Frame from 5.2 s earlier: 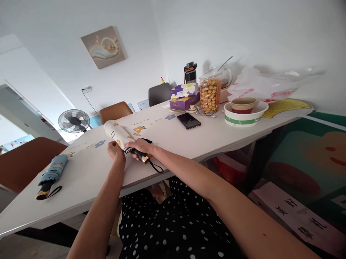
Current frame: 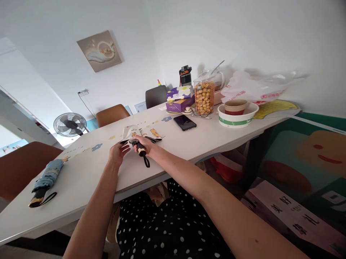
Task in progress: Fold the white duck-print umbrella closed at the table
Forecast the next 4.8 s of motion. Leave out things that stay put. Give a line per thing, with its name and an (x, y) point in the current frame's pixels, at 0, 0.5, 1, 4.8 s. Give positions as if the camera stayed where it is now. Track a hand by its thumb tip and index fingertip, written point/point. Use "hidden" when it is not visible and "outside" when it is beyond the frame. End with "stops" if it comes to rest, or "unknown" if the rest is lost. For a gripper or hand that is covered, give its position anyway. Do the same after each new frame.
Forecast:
white duck-print folding umbrella: (138, 137) (136, 139) (135, 139) (132, 139)
right hand: (132, 138)/(135, 140) (128, 143)/(132, 145) (125, 143)/(131, 146) (123, 146)/(130, 148)

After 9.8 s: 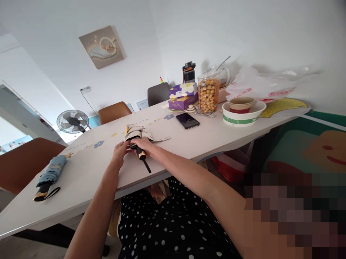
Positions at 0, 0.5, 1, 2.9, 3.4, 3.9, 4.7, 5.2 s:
white duck-print folding umbrella: (136, 138) (135, 139) (129, 142) (126, 142) (130, 138) (131, 136) (128, 140) (128, 140)
left hand: (131, 141)/(132, 142) (120, 140)/(123, 141) (120, 137)/(119, 141) (116, 143)/(118, 144) (133, 126)/(124, 119) (122, 117)/(121, 117) (113, 132)/(113, 135) (114, 140)/(113, 138)

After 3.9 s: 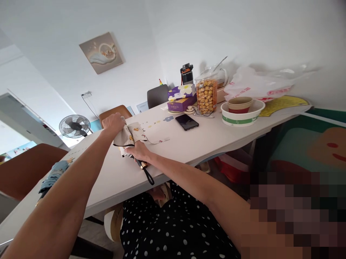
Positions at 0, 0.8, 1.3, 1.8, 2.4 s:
white duck-print folding umbrella: (131, 140) (128, 143) (129, 143) (132, 138) (132, 130)
left hand: (121, 121)/(121, 120) (114, 136)/(114, 139) (114, 144)/(114, 141) (124, 124)/(123, 126) (111, 127)/(113, 129)
right hand: (126, 151)/(134, 154) (126, 153)/(131, 154) (125, 146)/(132, 151) (126, 150)/(130, 151) (131, 140)/(137, 143)

